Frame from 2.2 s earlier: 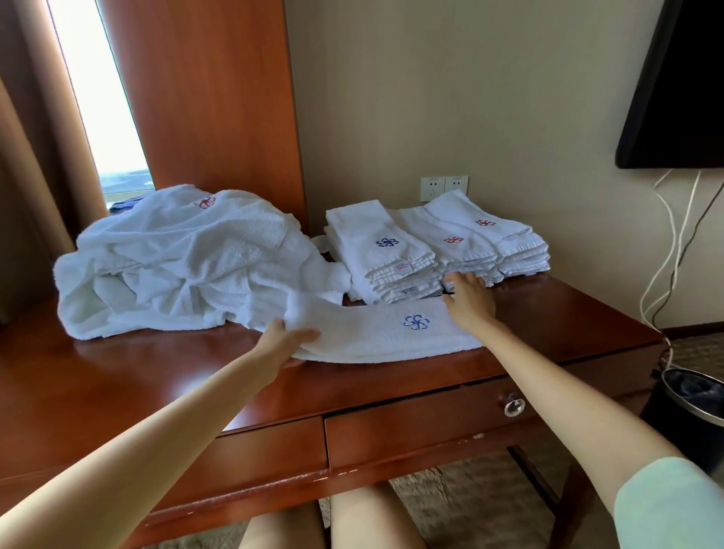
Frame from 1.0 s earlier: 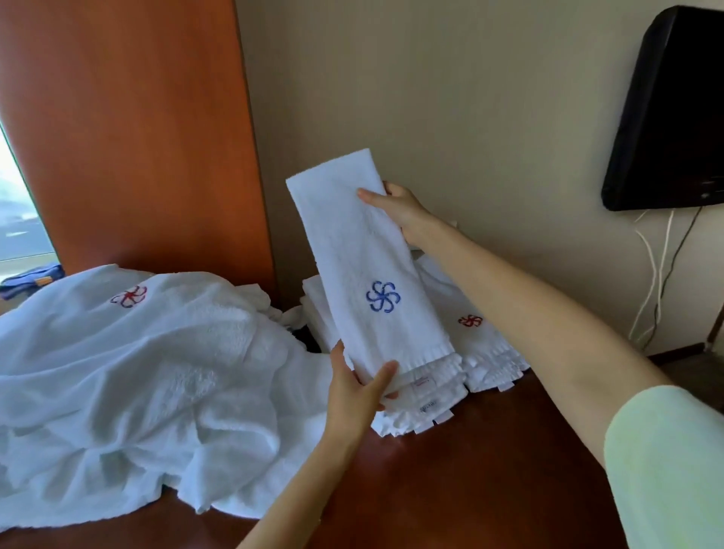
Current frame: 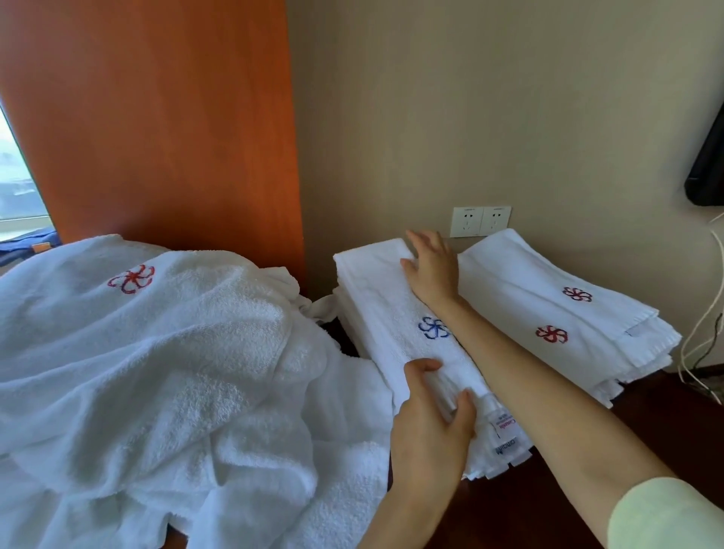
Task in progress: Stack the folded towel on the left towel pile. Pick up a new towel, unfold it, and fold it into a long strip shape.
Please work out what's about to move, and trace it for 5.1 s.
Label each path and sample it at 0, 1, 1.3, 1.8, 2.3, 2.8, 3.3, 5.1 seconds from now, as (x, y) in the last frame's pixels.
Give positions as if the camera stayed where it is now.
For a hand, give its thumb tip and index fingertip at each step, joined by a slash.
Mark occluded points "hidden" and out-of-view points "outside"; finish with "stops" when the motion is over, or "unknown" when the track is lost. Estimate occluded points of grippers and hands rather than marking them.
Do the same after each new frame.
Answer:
white towel with red flower logo: (147, 345) (147, 345) (119, 364) (108, 413) (265, 527) (229, 475) (252, 492) (21, 425)
left hand: (469, 388)/(446, 366) (220, 528)/(197, 453) (181, 525)/(168, 452) outside/(12, 514) outside/(113, 507) outside/(215, 510) outside unknown
right hand: (403, 258)/(410, 230) (359, 377)/(357, 330) (145, 449)/(159, 351) (226, 446)/(251, 479) outside (296, 507)/(274, 453) (379, 538)/(383, 523) (327, 167)/(327, 140)

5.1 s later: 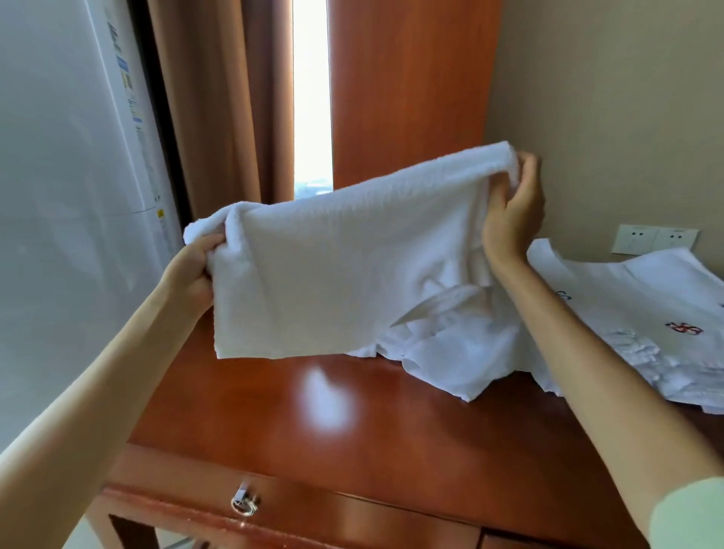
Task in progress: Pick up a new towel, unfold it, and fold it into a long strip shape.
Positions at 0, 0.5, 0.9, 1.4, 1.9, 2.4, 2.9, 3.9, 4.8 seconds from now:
white towel with red flower logo: (356, 266) (370, 431) (370, 430) (357, 436) (328, 445) (328, 441) (337, 432) (373, 466) (346, 452)
crumpled white towel: (475, 345) (475, 345) (475, 345) (475, 345) (475, 345) (464, 318) (462, 297) (461, 317) (461, 317)
right hand: (502, 171)/(503, 162) (429, 366)/(422, 333) (291, 398)/(287, 372) (287, 445)/(270, 407) (408, 367)/(400, 349) (423, 346)/(457, 302) (458, 279)/(479, 251) (439, 391)/(427, 369) (269, 384)/(282, 363)

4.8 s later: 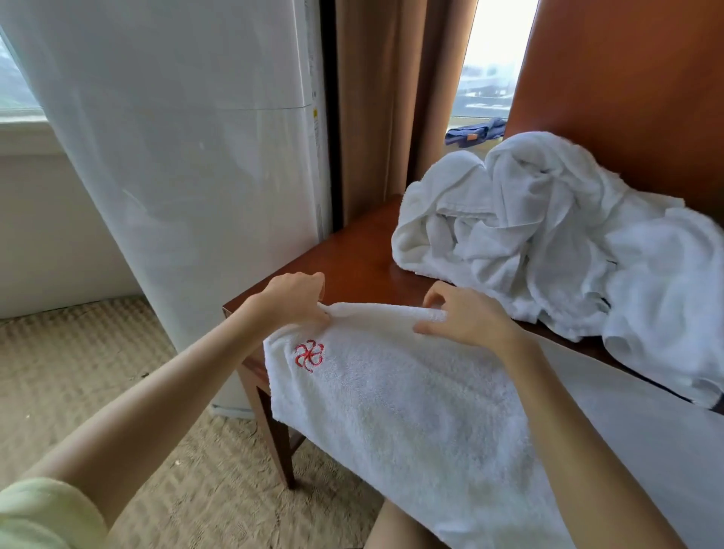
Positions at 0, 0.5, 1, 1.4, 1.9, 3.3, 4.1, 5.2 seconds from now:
white towel with red flower logo: (486, 424) (475, 410) (471, 402) (472, 385) (461, 365) (475, 422) (493, 416) (509, 433)
left hand: (326, 315)/(319, 296) (337, 304)/(324, 300) (325, 272)/(347, 243) (334, 260)/(347, 255) (326, 230)/(339, 227) (418, 336)/(422, 305) (571, 356)/(572, 333) (617, 457)/(662, 467)
right hand: (411, 325)/(425, 305) (431, 298)/(409, 271) (428, 310)/(452, 316) (436, 291)/(448, 289) (436, 272)/(445, 269) (534, 380)/(529, 345) outside outside

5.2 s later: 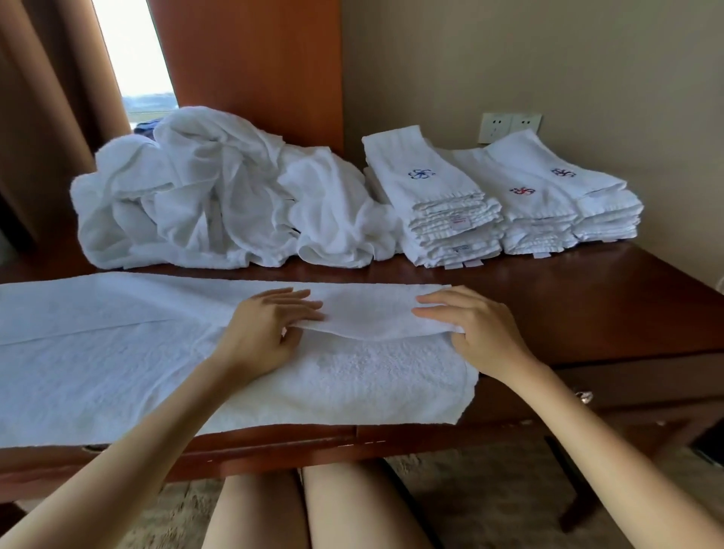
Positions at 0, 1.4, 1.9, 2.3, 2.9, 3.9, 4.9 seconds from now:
white towel with red flower logo: (215, 351) (227, 350) (229, 352) (255, 351) (291, 341) (264, 341) (271, 345)
left hand: (292, 321)/(324, 313) (322, 346)/(350, 330) (340, 343)/(355, 326) (337, 328)/(342, 285) (75, 337)/(90, 313) outside/(27, 310) (204, 288)/(230, 255)
right hand: (455, 324)/(416, 307) (430, 301)/(451, 248) (401, 286)/(397, 255) (397, 296)/(396, 269) (198, 328)/(174, 311) (164, 338)/(146, 329) (229, 295)/(222, 275)

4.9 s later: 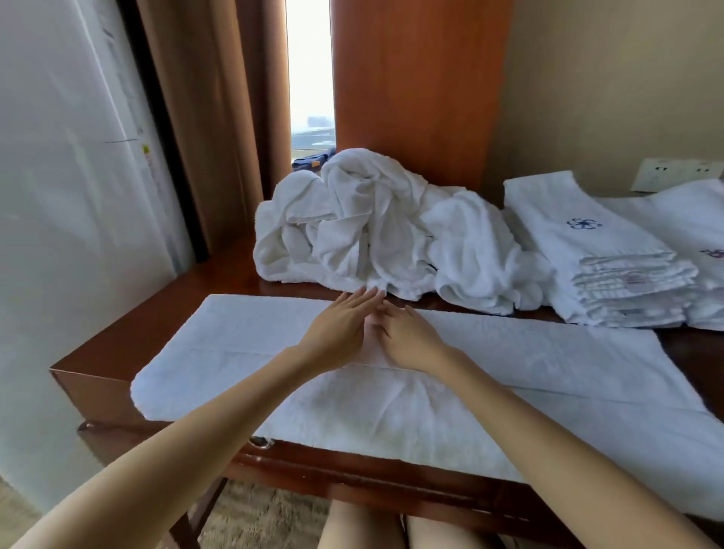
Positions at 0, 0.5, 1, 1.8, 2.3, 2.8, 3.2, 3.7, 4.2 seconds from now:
white towel with red flower logo: (407, 379) (401, 384) (419, 383) (452, 388) (445, 367) (427, 344) (426, 346) (405, 349) (450, 352)
left hand: (357, 312)/(381, 285) (554, 370)/(554, 333) (683, 452)/(668, 399) (720, 474)/(691, 394) (546, 365)/(540, 367) (529, 330)/(507, 329) (529, 331)/(512, 329) (398, 340)/(391, 327) (208, 354)/(235, 338)
right hand: (374, 322)/(366, 301) (598, 356)/(593, 329) (629, 358)/(621, 341) outside/(723, 457) (713, 357)/outside (672, 349)/(682, 369) (577, 342)/(574, 323) (587, 349)/(581, 324) (347, 345)/(358, 332)

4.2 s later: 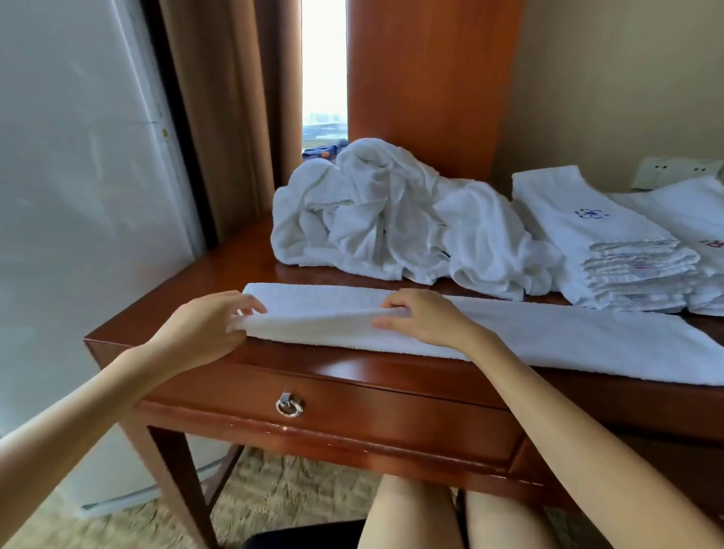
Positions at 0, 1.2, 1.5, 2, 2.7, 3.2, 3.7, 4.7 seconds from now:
white towel with red flower logo: (469, 328) (441, 320) (453, 323) (461, 327) (507, 333) (578, 323) (596, 328) (566, 337)
left hand: (238, 326)/(264, 313) (230, 296)/(261, 267) (252, 301)/(267, 279) (289, 306)/(271, 287) (400, 222)/(386, 211) (528, 343)/(522, 269) (476, 338)/(514, 293) (512, 329)/(521, 313)
right hand: (371, 321)/(379, 310) (344, 288)/(335, 277) (346, 293)/(335, 282) (356, 319)/(357, 294) (437, 214)/(398, 243) (645, 285)/(635, 283) (694, 311)/(720, 317) (683, 324)/(693, 291)

